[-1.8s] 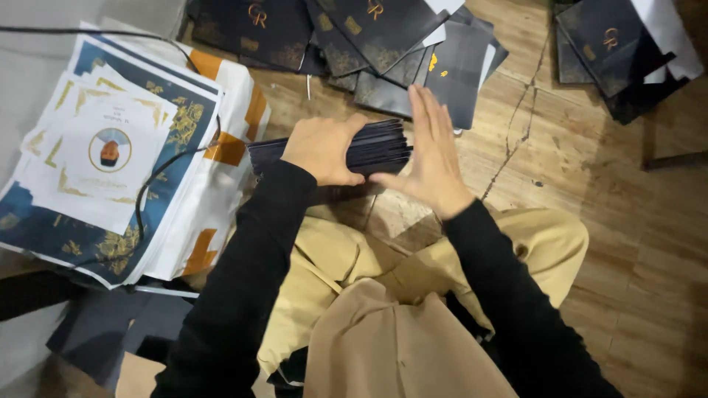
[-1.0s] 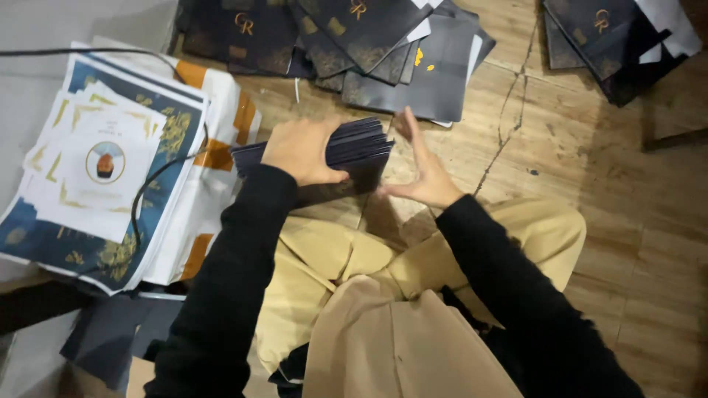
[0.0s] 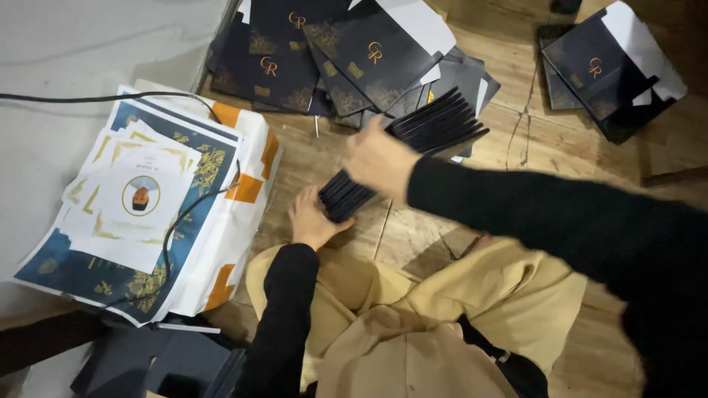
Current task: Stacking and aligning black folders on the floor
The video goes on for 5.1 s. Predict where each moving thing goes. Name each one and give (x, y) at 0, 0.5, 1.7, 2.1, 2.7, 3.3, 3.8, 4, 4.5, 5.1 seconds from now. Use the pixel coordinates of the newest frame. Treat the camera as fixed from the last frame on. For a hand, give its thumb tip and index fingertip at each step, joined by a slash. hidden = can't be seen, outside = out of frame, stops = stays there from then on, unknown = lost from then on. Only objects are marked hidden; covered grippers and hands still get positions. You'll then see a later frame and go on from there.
stack of black folders: (400, 155) (368, 186) (364, 168) (365, 186) (361, 177) (353, 182) (345, 192) stops
left hand: (351, 225)/(324, 191) (336, 216)/(332, 185) (345, 205)/(329, 148) (354, 220)/(330, 156) (349, 222)/(322, 167) (337, 223)/(310, 182) (332, 228)/(312, 178) (335, 232)/(313, 182) (333, 226)/(315, 177) (333, 226)/(314, 179)
right hand: (355, 162)/(360, 162) (321, 248)/(294, 187) (359, 227)/(344, 203) (417, 208)/(417, 184) (387, 194)/(365, 161) (378, 202)/(361, 147) (371, 216)/(358, 161) (348, 241)/(334, 153) (347, 222)/(334, 165) (345, 221)/(334, 167)

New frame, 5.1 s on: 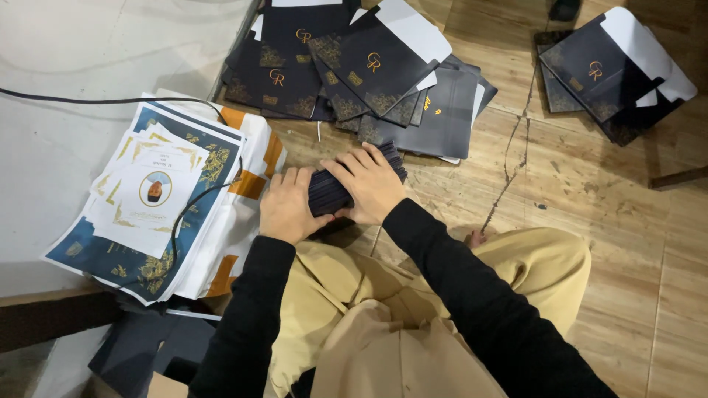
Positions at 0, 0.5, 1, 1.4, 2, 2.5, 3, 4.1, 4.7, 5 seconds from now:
stack of black folders: (337, 188) (343, 193) (344, 188) (343, 179) (345, 181) (348, 197) (341, 186) (350, 193) stops
loose bunch of black gold-monogram folders: (398, 82) (398, 82) (393, 26) outside (401, 138) stops
left hand: (327, 221)/(310, 176) (331, 226)/(311, 185) (323, 230)/(316, 171) (321, 213)/(316, 166) (329, 224)/(318, 166) (334, 228)/(322, 182) (332, 221)/(318, 170) (318, 218)/(320, 183) (338, 226)/(317, 181) (340, 229)/(317, 184)
right hand: (338, 217)/(326, 164) (412, 127)/(428, 99) (416, 94)/(401, 79) (412, 20)/(404, 5) (378, 97)/(367, 82) (350, 222)/(332, 176) (346, 221)/(336, 166) (335, 230)/(325, 217) (404, 208)/(394, 196) (403, 217)/(405, 192)

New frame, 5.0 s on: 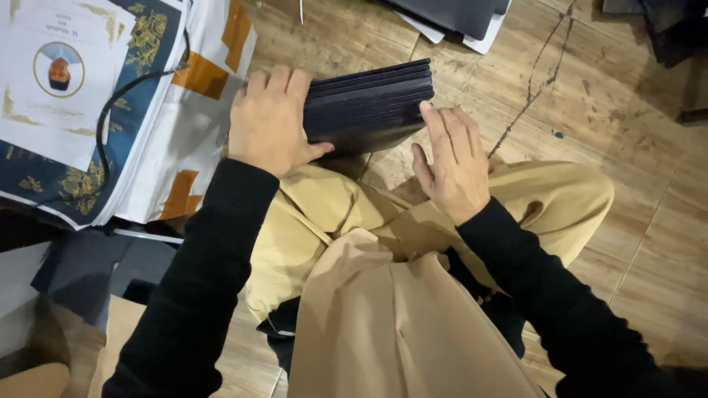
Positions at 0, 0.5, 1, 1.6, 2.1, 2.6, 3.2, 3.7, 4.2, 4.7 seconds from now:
left hand: (329, 150)/(300, 86) (325, 147)/(296, 75) (322, 149)/(298, 78) (319, 138)/(304, 71) (339, 106)/(308, 75) (320, 118)/(331, 69) (327, 105)/(333, 66) (334, 104)/(332, 65) (324, 103)/(335, 65) (300, 105)/(332, 62)
right hand: (417, 142)/(427, 107) (392, 139)/(389, 106) (356, 148)/(331, 116) (356, 139)/(328, 114) (369, 137)/(369, 108) (368, 139)/(371, 112) (386, 122)/(383, 99) (361, 127)/(362, 99) (360, 127)/(348, 96) (359, 134)/(367, 89)

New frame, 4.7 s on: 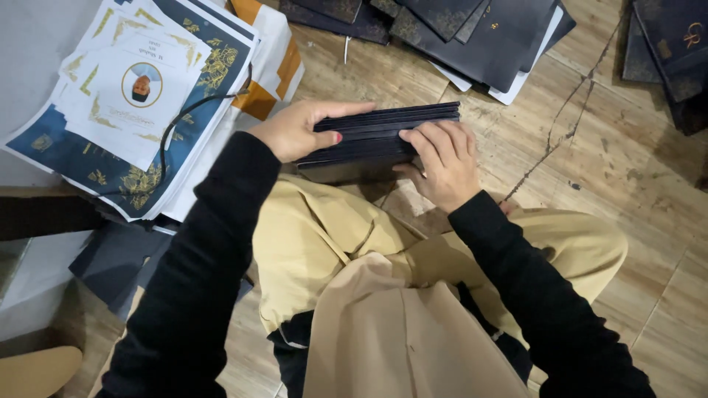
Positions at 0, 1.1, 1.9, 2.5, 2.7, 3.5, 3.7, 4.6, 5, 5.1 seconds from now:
left hand: (343, 136)/(376, 103) (373, 171)/(376, 107) (351, 170)/(348, 100) (354, 174)/(349, 98) (360, 178)/(345, 103) (359, 177)/(336, 99) (358, 178)/(338, 106) stops
right hand: (391, 166)/(403, 128) (384, 145)/(377, 103) (358, 139)/(359, 102) (412, 175)/(449, 94) (437, 24)/outside (401, 76)/(434, 22) (422, 77)/(457, 26) (353, 123)/(384, 48) (376, 120)/(396, 51) (389, 113)/(398, 50)

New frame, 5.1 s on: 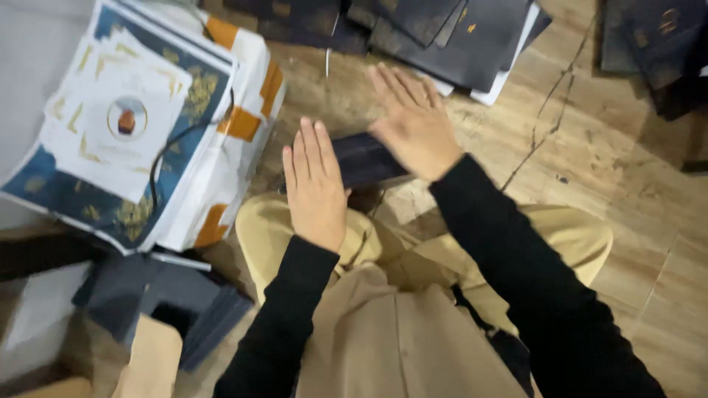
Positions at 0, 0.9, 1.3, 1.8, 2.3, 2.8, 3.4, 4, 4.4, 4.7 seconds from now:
stack of black folders: (360, 160) (363, 162) (359, 158) (357, 156) (353, 156) (354, 154) (362, 155) (362, 152) (358, 146) (356, 150)
left hand: (345, 196)/(318, 126) (348, 164)/(326, 125) (369, 98)/(337, 68) (340, 104)/(312, 64) (342, 195)/(297, 132) (342, 192)/(315, 130) (341, 197)/(321, 136) (339, 171)/(325, 134) (337, 162)/(323, 132) (338, 164)/(323, 133)
right hand: (367, 129)/(370, 69) (361, 123)/(371, 88) (365, 112)/(386, 140) (367, 113)/(378, 128) (361, 114)/(375, 121) (378, 117)/(370, 101) (349, 186)/(335, 172) (410, 174)/(397, 160) (370, 196)/(343, 167) (398, 192)/(369, 163)

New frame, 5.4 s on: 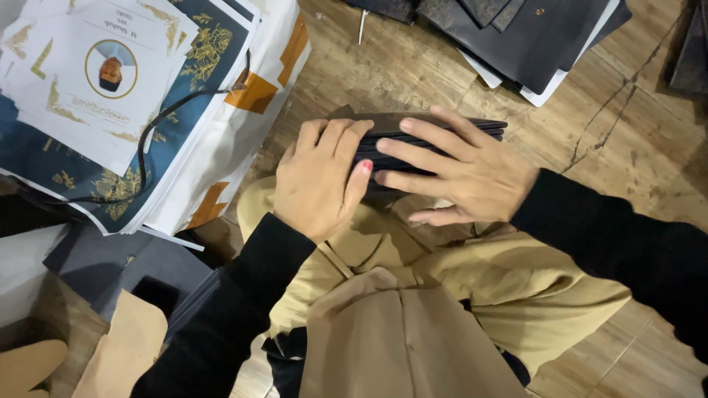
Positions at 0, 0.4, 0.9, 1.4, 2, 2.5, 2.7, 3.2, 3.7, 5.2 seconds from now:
stack of black folders: (407, 153) (411, 160) (408, 159) (407, 158) (405, 159) (411, 157) (404, 157) (400, 177) (464, 173) (437, 144)
left hand: (370, 164)/(369, 125) (384, 232)/(370, 113) (377, 198)/(369, 122) (370, 205)/(369, 124) (366, 204)/(371, 126) (363, 203)/(371, 126) (362, 205)/(370, 132) (360, 215)/(369, 157) (388, 207)/(371, 129) (392, 194)/(357, 61)
right hand: (408, 224)/(381, 173) (379, 241)/(332, 177) (423, 203)/(394, 166) (552, 213)/(526, 188) (516, 213)/(478, 183) (492, 218)/(480, 184) (440, 211)/(505, 121) (429, 196)/(454, 136) (461, 214)/(490, 141) (408, 186)/(413, 105)

